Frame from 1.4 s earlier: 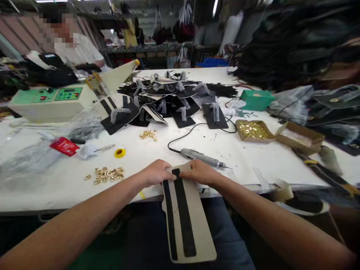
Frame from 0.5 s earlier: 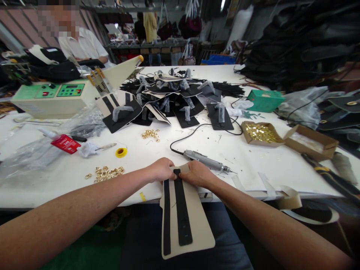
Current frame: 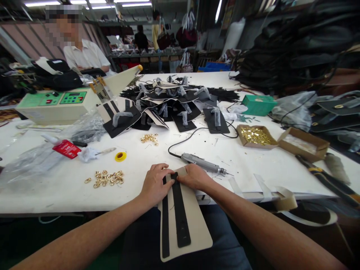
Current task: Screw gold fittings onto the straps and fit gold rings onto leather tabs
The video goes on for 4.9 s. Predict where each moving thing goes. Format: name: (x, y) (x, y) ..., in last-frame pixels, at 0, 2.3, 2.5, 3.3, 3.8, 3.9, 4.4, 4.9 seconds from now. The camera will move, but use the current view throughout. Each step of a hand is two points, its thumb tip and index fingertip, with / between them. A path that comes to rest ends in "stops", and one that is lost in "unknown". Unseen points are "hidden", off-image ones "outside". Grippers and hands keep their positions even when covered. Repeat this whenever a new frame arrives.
beige and black leather panel with straps: (182, 215) (180, 181) (181, 202) (183, 212) stops
left hand: (172, 180)/(175, 174) (177, 186)/(178, 176) (175, 184)/(176, 177) stops

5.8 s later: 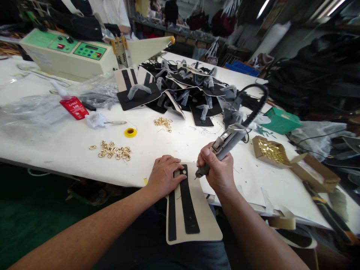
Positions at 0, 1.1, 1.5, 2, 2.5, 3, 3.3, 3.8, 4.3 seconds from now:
beige and black leather panel with straps: (190, 205) (190, 208) (190, 208) (189, 207) (188, 201) (188, 221) (148, 216) (99, 229) (93, 224)
gray electric screwdriver: (223, 147) (211, 154) (208, 155) (208, 154) (207, 136) (215, 160) (217, 163) stops
left hand: (184, 175)/(183, 169) (185, 174)/(183, 169) (185, 174)/(184, 169) (185, 176)/(184, 169) (184, 176)/(184, 160) (173, 194)/(172, 185) (119, 208)/(124, 199) (118, 216)/(121, 206) (97, 225)/(101, 226)
right hand: (203, 148)/(206, 155) (185, 156)/(191, 158) (184, 157)/(190, 160) (187, 153)/(192, 160) (202, 144)/(204, 148) (206, 163)/(208, 154) (170, 204)/(168, 200) (100, 216)/(99, 219) (123, 157)/(127, 157)

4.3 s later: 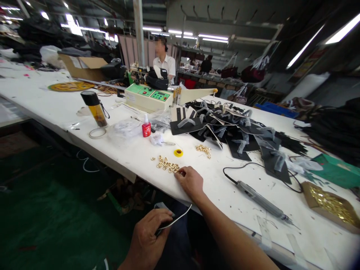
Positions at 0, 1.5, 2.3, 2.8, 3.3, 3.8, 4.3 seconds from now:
beige and black leather panel with straps: (168, 220) (208, 266) (206, 262) (215, 242) (211, 239) (209, 237) (210, 235)
gold screw fitting: hidden hidden hidden hidden (206, 257) (204, 248) (202, 244)
gold ring: (178, 172) (213, 259) (214, 257) hidden hidden hidden hidden
left hand: (170, 221)/(174, 223) (195, 263)/outside (196, 263)/(211, 269) (211, 241)/(215, 240) (226, 209)/(224, 205) (220, 205)/(220, 191) (219, 202)/(223, 190)
right hand: (177, 173)/(178, 173) (216, 258)/(212, 260) (222, 264)/(212, 256) (225, 246)/(221, 242) (233, 209)/(227, 204) (232, 208)/(226, 202) (231, 207)/(226, 201)

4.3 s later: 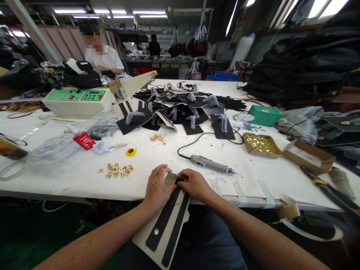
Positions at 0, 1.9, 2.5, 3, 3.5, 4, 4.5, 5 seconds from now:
gold screw fitting: (156, 232) hidden (161, 235) stops
right hand: (181, 183)/(178, 179) (281, 172)/(280, 173) (276, 166)/(275, 171) unknown

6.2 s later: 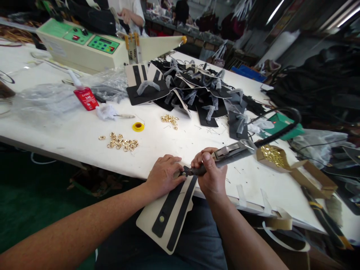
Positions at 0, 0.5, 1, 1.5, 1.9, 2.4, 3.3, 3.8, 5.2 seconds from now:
beige and black leather panel with straps: (168, 208) (167, 209) (168, 208) (167, 208) (167, 208) (169, 205) (177, 219) (174, 221) (188, 225)
gray electric screwdriver: (224, 157) (217, 159) (212, 162) (205, 154) (206, 152) (220, 145) (222, 163) stops
left hand: (184, 177)/(183, 172) (184, 177)/(183, 172) (184, 176)/(183, 171) (184, 176)/(183, 171) (184, 176)/(183, 170) (183, 177)/(184, 167) (187, 184)/(184, 177) (156, 183)/(159, 179) (183, 195)/(184, 191)
right hand: (203, 152)/(204, 155) (195, 157)/(197, 157) (187, 159)/(192, 161) (183, 155)/(188, 161) (185, 152)/(190, 162) (202, 149)/(205, 151) (186, 204)/(182, 198) (190, 211)/(188, 208) (190, 195)/(190, 196)

